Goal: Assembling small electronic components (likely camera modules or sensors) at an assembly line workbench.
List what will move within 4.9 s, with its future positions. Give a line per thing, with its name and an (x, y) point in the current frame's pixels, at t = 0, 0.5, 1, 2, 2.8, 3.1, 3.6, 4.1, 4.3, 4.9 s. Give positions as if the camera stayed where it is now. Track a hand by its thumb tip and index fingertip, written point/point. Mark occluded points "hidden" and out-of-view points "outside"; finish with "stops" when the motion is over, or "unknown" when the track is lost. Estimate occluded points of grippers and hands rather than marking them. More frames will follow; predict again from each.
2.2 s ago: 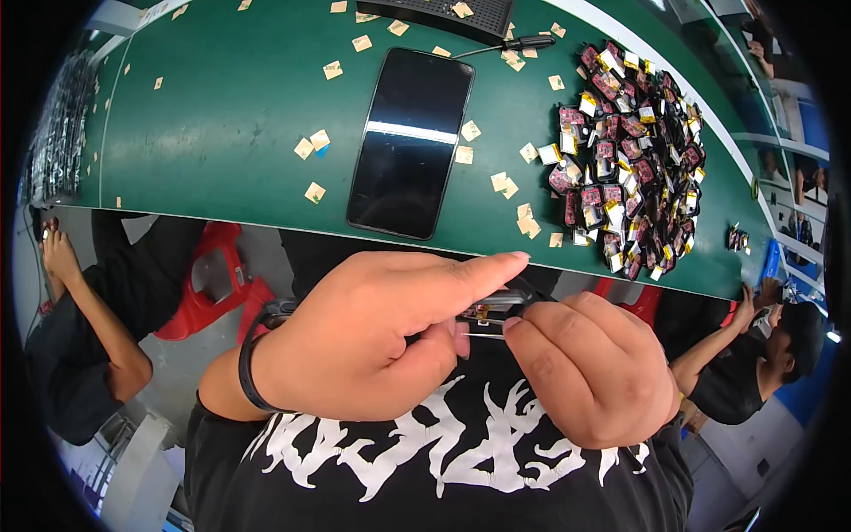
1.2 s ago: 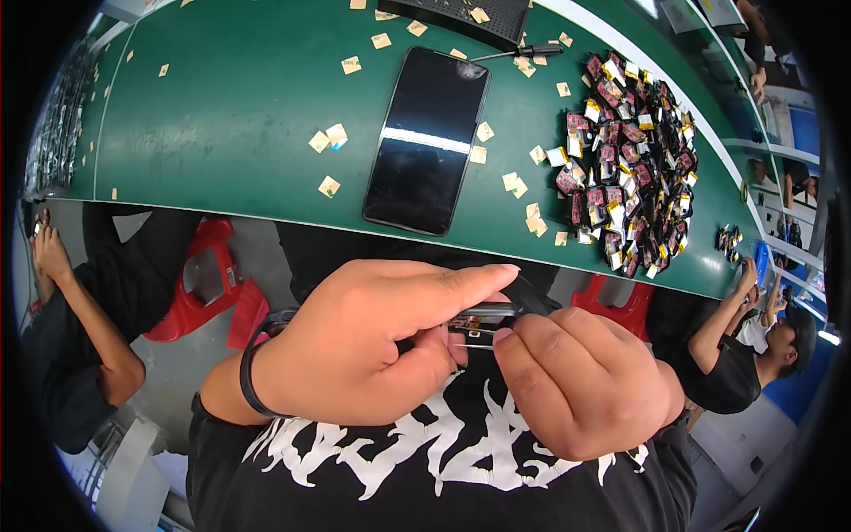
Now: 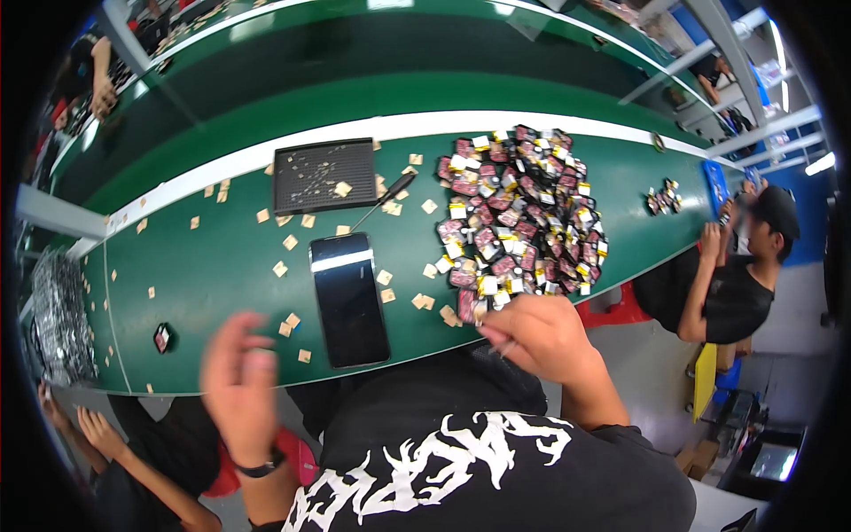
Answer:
small black module with red circuit board and battery: (469, 306) (428, 288) (500, 258) (485, 291) (460, 300) (459, 301) (453, 311) (443, 317) (451, 324) (454, 321)
metal tweezers with paper scraps stuck to tip: (499, 348) (479, 314) (514, 273) (531, 287) (514, 296) (514, 292) (499, 281) (495, 292) (498, 290) (494, 355)
left hand: (258, 353)/(239, 315) (411, 312)/(404, 275) (464, 292)/(457, 264) (471, 306)/(467, 288) (459, 312)/(460, 289) (462, 317)/(466, 286) (460, 327)/(460, 292) (448, 332)/(447, 301) (442, 346)/(447, 301) (438, 350)/(448, 304)
right hand: (487, 334)/(491, 322) (490, 326)/(480, 301) (499, 292)/(510, 290) (500, 308)/(504, 292) (479, 310)/(478, 296) (474, 306)/(471, 293) (471, 309)/(469, 292) (470, 319)/(461, 302) (473, 319)/(464, 301) (483, 347)/(470, 332)

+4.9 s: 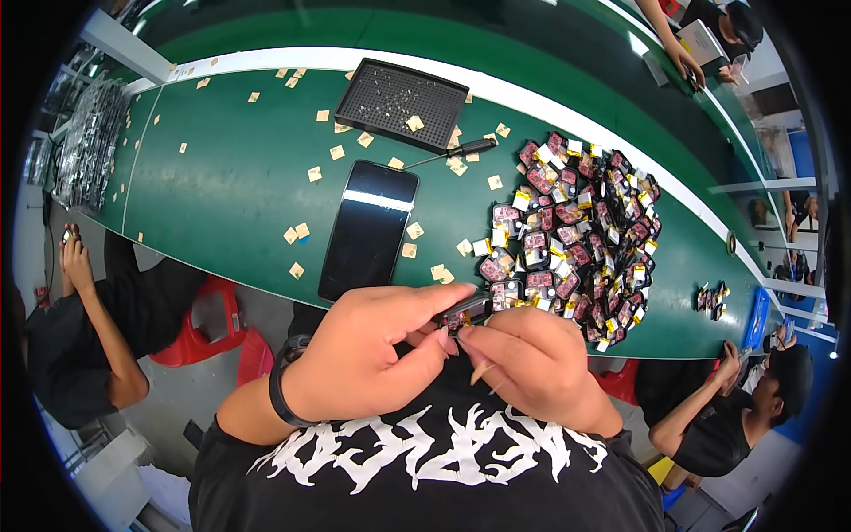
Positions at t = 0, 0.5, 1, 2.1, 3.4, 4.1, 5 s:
small black module with red circuit board and battery: (464, 313) (441, 317) (209, 207) (183, 187) hidden hidden hidden
small black module with red circuit board and battery: hidden hidden hidden (495, 248) (478, 292) (453, 284) (462, 302)
metal tweezers with paper scraps stuck to tip: (485, 367) (449, 376) (505, 254) (530, 317) (519, 316) (515, 321) (515, 310)
left hand: (431, 333)/(466, 291) (420, 338)/(452, 300) (202, 207)/(211, 202) (464, 262)/(487, 239) (457, 305)/(460, 281) (447, 294)/(440, 272) (438, 321)/(448, 302)
right hand: (479, 353)/(474, 332) (454, 356)/(443, 337) (506, 262)/(515, 242) (514, 285)/(513, 261) (497, 323)/(520, 322) (472, 316)/(481, 302) (478, 308)/(490, 291)

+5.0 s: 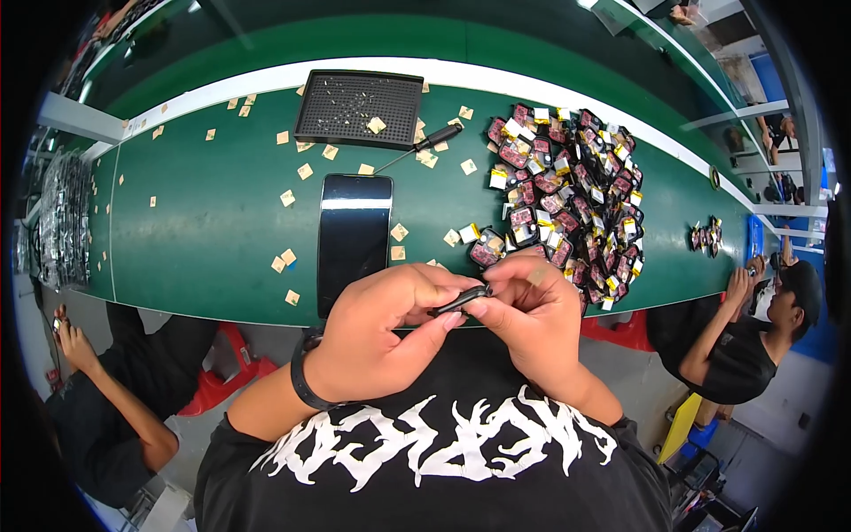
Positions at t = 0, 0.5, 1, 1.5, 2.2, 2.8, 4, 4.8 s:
small black module with red circuit board and battery: (459, 301) (454, 297) (445, 321) (254, 233) (180, 236) (180, 236) hidden hidden
small black module with red circuit board and battery: hidden hidden hidden hidden hidden (453, 267) (434, 264) (423, 277)
metal tweezers with paper scraps stuck to tip: (513, 291) (506, 293) (514, 314) (533, 286) (520, 258) (486, 287) (469, 282) (488, 281)
left hand: (440, 318)/(445, 299) (441, 314)/(465, 270) (420, 341)/(468, 285) (237, 235)/(243, 230) (328, 236)/(320, 213) (441, 274)/(460, 242) (421, 276)/(416, 252) (424, 283)/(414, 259)
right hand: (476, 297)/(484, 278) (465, 306)/(470, 300) (469, 332)/(471, 319) (507, 296)/(518, 274) (518, 259)/(525, 248) (476, 308)/(482, 277) (455, 291)/(468, 284) (454, 286)/(456, 270)

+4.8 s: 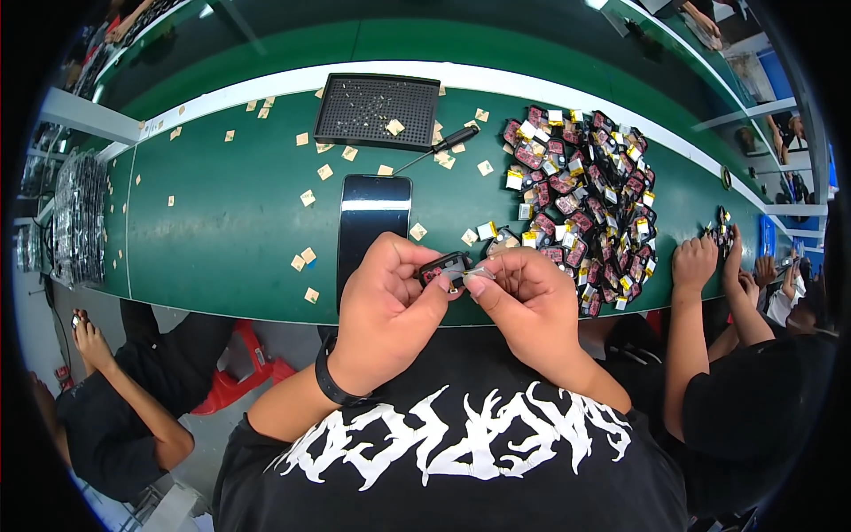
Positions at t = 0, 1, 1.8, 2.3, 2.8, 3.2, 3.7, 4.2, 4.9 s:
small black module with red circuit board and battery: (443, 273) (445, 267) (447, 290) (440, 310) (345, 259) (193, 238) (177, 240) hidden hidden
small black module with red circuit board and battery: (501, 243) (501, 243) (501, 243) (501, 243) (501, 243) (487, 244) (444, 254) (417, 266) (426, 273)
metal tweezers with paper scraps stuck to tip: (505, 279) (503, 288) (506, 285) (510, 292) (521, 281) (483, 245) (505, 264) (479, 275) (460, 288)
left hand: (443, 281)/(433, 257) (447, 280)/(448, 259) (446, 306)/(459, 275) (433, 326)/(459, 285) (339, 273)/(345, 254) (194, 241)/(193, 239) (395, 312)/(367, 231) (429, 286)/(416, 232) (428, 290)/(424, 258)
right hand: (472, 284)/(474, 268) (470, 284)/(471, 275) (465, 292)/(470, 282) (470, 308)/(469, 298) (484, 304)/(495, 284) (483, 250)/(490, 221) (461, 275)/(474, 247) (484, 306)/(471, 286) (450, 297)/(457, 293)

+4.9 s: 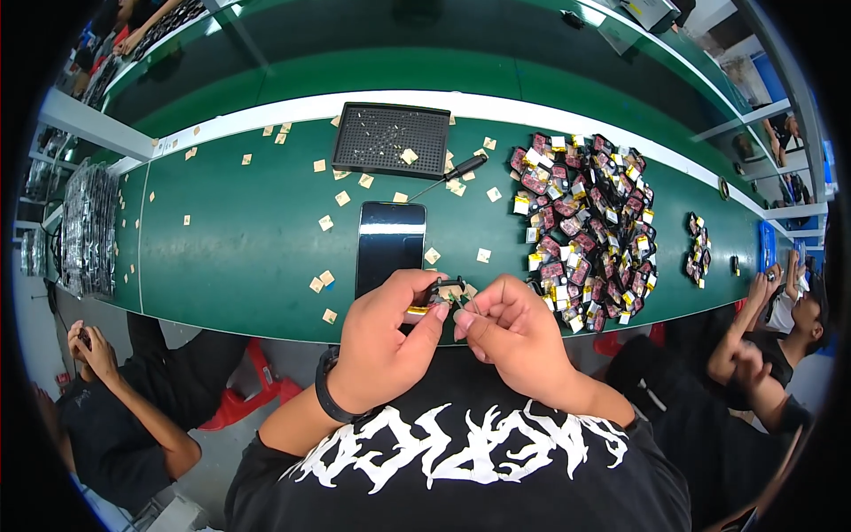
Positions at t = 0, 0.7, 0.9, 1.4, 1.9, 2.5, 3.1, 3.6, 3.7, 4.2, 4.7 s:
small black module with red circuit board and battery: (440, 295) (442, 296) (438, 290) (442, 309) (441, 317) (437, 317) (436, 322) (440, 314) (441, 312) (452, 309) (448, 317)
metal tweezers with paper scraps stuck to tip: (472, 309) (477, 298) (479, 308) (480, 314) (475, 327) (497, 328) (490, 292) (498, 319) (492, 319) (504, 298) (495, 284)
left hand: (442, 311)/(438, 281) (438, 313)/(427, 277) (437, 310)/(427, 281) (443, 325)/(447, 301) (441, 329)/(447, 303) (440, 325)/(446, 305) (439, 331)/(446, 310) (439, 320)/(447, 308) (439, 318)/(447, 306) (450, 328)/(463, 304) (449, 332)/(456, 306)
right hand: (463, 318)/(469, 313) (464, 317)/(475, 297) (477, 323)/(486, 312) (479, 325)/(486, 318) (475, 332)/(500, 327) (484, 343)/(501, 317) (464, 326)/(478, 317) (467, 322)/(470, 312) (468, 324)/(471, 315) (465, 320)/(472, 307) (462, 317)/(469, 309)

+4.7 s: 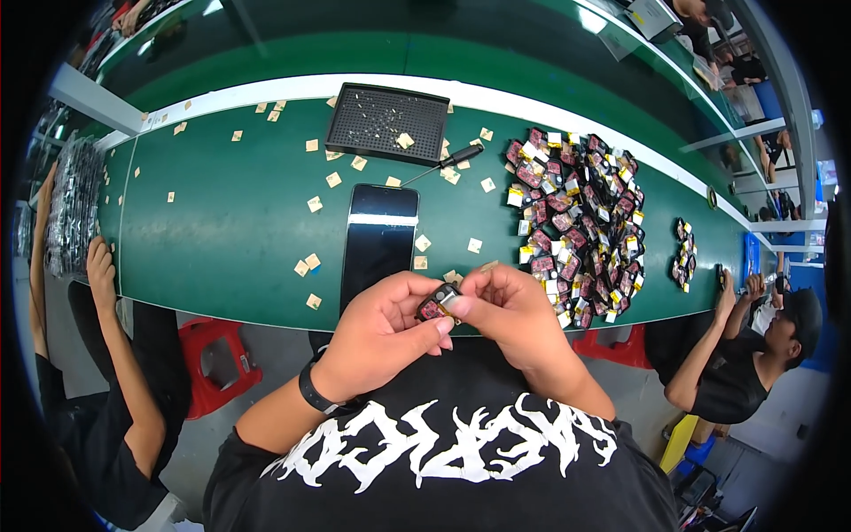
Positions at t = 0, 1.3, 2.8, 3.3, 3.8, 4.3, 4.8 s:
small black module with red circuit board and battery: (440, 305) (396, 323) (427, 338) (434, 342) (436, 346) (438, 355) (418, 344)
metal tweezers with paper scraps stuck to tip: (488, 274) (495, 318) (474, 351) (468, 362) (470, 367) stops
left hand: (440, 320)/(447, 294) (381, 344)/(408, 291) (397, 351)/(438, 303) (401, 352)/(445, 306) (404, 353)/(447, 311) (414, 365)/(452, 316) (410, 354)/(434, 317)
right hand: (453, 306)/(460, 298) (479, 330)/(483, 306) (512, 366)/(497, 343) (502, 376)/(486, 354) (502, 381)/(493, 366) stops

